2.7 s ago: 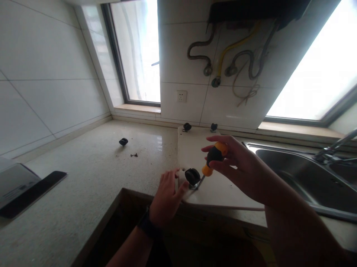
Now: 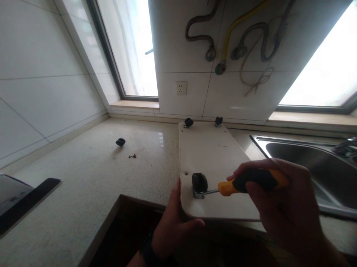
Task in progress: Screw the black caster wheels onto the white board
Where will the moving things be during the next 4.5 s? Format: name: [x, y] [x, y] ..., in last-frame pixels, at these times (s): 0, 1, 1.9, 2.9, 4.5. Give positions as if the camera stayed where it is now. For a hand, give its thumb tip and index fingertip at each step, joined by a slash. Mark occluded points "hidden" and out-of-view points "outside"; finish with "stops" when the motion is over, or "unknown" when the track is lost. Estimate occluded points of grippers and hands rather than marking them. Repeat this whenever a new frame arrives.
yellow and black screwdriver: [240, 185] [199, 156] [204, 148] [197, 152] [197, 150]
left hand: [203, 222]/[182, 179] [207, 226]/[184, 177] [207, 228]/[182, 178] [199, 225]/[178, 170] [197, 222]/[180, 168]
right hand: [246, 183]/[255, 165] [192, 141]/[196, 134] [199, 130]/[203, 129] [194, 136]/[198, 133] [194, 135]/[199, 131]

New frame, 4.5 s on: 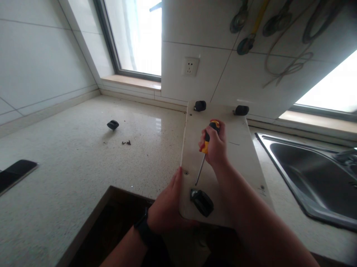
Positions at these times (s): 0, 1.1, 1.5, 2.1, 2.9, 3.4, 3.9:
yellow and black screwdriver: [206, 146] [219, 147] [219, 146] [218, 145] [214, 146] [205, 143] [162, 173]
black caster wheel: [202, 202] [211, 192] [212, 194] [209, 198] [204, 198] stops
left hand: [198, 227]/[184, 165] [196, 204]/[201, 189] [192, 204]/[202, 188] [204, 223]/[199, 193] [186, 209]/[190, 183] [178, 166]/[194, 173] [163, 164]/[171, 170]
right hand: [207, 128]/[212, 123] [224, 127]/[228, 125] [225, 127]/[228, 125] [220, 128]/[225, 123] [214, 128]/[217, 122] [205, 144]/[220, 127] [187, 186]/[173, 172]

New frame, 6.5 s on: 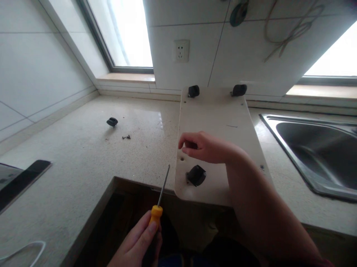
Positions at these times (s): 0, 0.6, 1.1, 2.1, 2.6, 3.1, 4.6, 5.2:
yellow and black screwdriver: hidden [156, 140] [190, 114] [185, 117] [182, 118] [182, 119] [180, 142] [182, 145]
small dark screw: hidden hidden hidden hidden [124, 139] [125, 140] [148, 151] [152, 157]
right hand: [183, 152]/[180, 152] [167, 173]/[151, 144] [189, 129]/[184, 117] [185, 132]/[181, 121] [184, 134]/[179, 124] [183, 134]/[178, 124] [186, 147]/[183, 143] [189, 149]/[182, 146]

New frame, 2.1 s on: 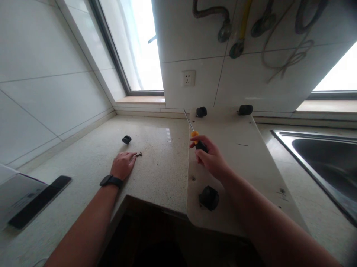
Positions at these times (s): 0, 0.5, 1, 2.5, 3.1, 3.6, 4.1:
yellow and black screwdriver: [196, 139] [193, 140] [193, 140] [192, 162] [193, 165] [193, 163] [191, 155]
small dark screw: hidden [136, 157] [137, 158] [160, 169] [164, 176] [163, 173] [162, 171]
left hand: [136, 157]/[137, 155] [136, 158]/[135, 158] [138, 160]/[135, 161] [158, 171]/[159, 174] [164, 176]/[163, 179] [163, 173]/[162, 175] [161, 170]/[162, 173]
right hand: [196, 153]/[192, 142] [195, 155]/[190, 145] [194, 154]/[189, 144] [198, 168]/[194, 162] [201, 170]/[194, 166] [199, 168]/[196, 159] [200, 153]/[201, 143]

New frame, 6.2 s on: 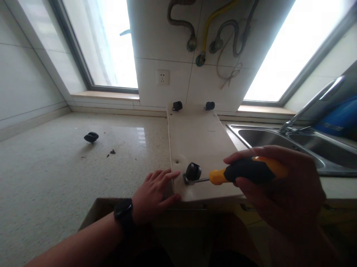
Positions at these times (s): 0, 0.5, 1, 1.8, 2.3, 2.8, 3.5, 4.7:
yellow and black screwdriver: [231, 174] [223, 173] [211, 177] [212, 171] [215, 174] [209, 167] [211, 176] [210, 174]
left hand: [179, 197]/[179, 174] [179, 197]/[179, 174] [179, 197]/[180, 174] [178, 197]/[179, 174] [178, 196]/[179, 174] [197, 180]/[194, 164] [206, 182]/[209, 175] [208, 180]/[207, 173]
right hand: [235, 178]/[256, 149] [221, 179]/[231, 147] [225, 182]/[211, 156] [232, 172]/[212, 139] [234, 168]/[209, 141] [206, 170]/[221, 163] [229, 180]/[208, 171] [229, 178]/[210, 172]

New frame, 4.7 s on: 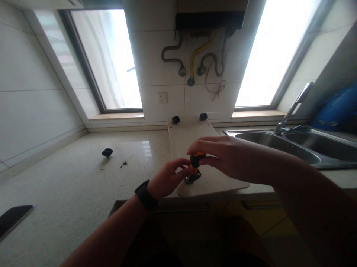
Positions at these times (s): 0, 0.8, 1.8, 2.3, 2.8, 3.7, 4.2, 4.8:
left hand: [196, 171]/[197, 167] [201, 179]/[194, 167] [198, 172]/[197, 166] [202, 176]/[195, 165] [197, 175]/[198, 168] [208, 175]/[204, 165] [203, 183]/[200, 175] [194, 181]/[196, 168]
right hand: [199, 162]/[190, 161] [187, 166]/[199, 155] [194, 168]/[186, 155] [195, 161]/[192, 160] [199, 165]/[182, 162] [184, 168]/[185, 157] [199, 170]/[183, 166] [210, 165]/[195, 163]

